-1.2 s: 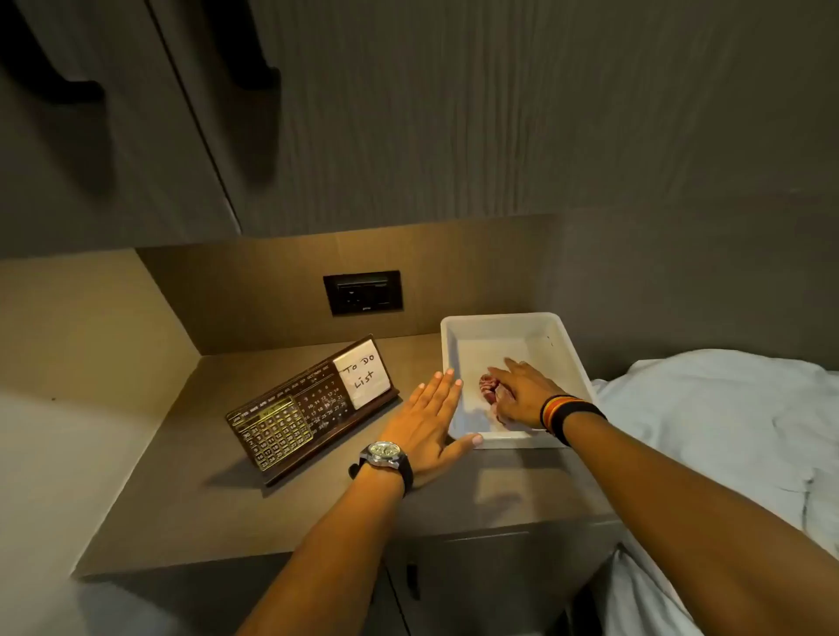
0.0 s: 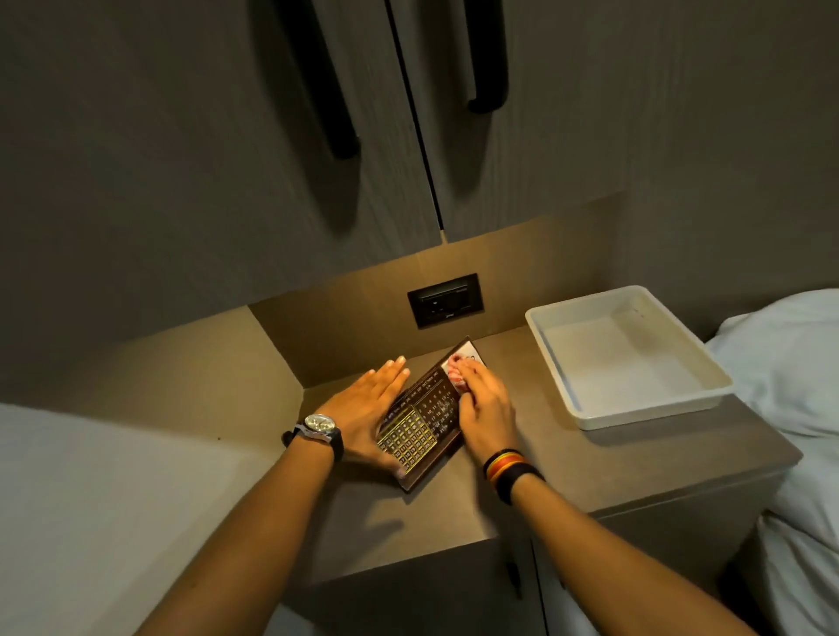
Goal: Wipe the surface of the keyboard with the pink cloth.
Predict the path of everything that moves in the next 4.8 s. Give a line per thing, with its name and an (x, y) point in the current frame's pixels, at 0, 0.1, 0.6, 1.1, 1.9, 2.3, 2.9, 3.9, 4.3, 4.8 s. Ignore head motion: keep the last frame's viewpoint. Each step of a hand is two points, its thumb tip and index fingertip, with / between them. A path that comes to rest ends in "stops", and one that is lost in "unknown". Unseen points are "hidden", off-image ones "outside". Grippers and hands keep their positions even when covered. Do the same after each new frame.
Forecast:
pink cloth: (455, 371) (441, 376) (430, 385) (440, 397) (443, 412) (441, 401) (431, 391) (450, 342) (479, 385) (458, 437)
brown keyboard-like desk calendar with to-do note: (430, 416) (429, 416) (431, 418) (438, 414) (440, 415) (438, 414) (437, 412) (441, 412) (446, 411) (449, 413)
left hand: (408, 468)/(406, 364) (400, 476)/(406, 369) (407, 484)/(408, 373) (419, 479)/(410, 372) (422, 481)/(411, 375) (423, 481)/(408, 377) (424, 480)/(404, 375) (429, 477)/(414, 372) stops
right hand: (471, 391)/(459, 360) (451, 399)/(442, 367) (441, 406)/(440, 375) (435, 427)/(443, 395) (450, 425)/(451, 401) (447, 411)/(443, 388) (437, 422)/(427, 386) (453, 368)/(445, 353) (481, 405)/(479, 381) (469, 450)/(454, 431)

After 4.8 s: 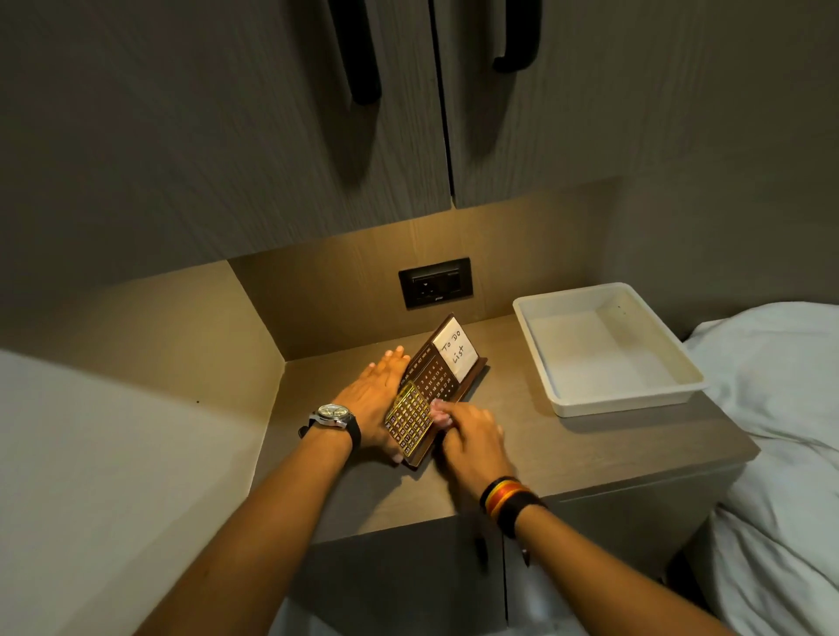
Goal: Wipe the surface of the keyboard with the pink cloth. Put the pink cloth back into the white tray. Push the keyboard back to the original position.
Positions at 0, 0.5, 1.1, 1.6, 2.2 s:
pink cloth: (440, 413) (587, 332) (581, 365) (609, 370) (609, 370)
brown keyboard-like desk calendar with to-do note: (433, 391) (431, 389) (431, 389) (431, 389) (438, 370)
left hand: (411, 453)/(404, 349) (563, 393)/(521, 338) (584, 400)/(536, 360) (442, 429)/(376, 427) (381, 374)/(369, 374)
right hand: (450, 427)/(436, 407) (608, 339)/(586, 339) (572, 367)/(575, 347) (474, 320)/(480, 317) (494, 338)/(488, 341)

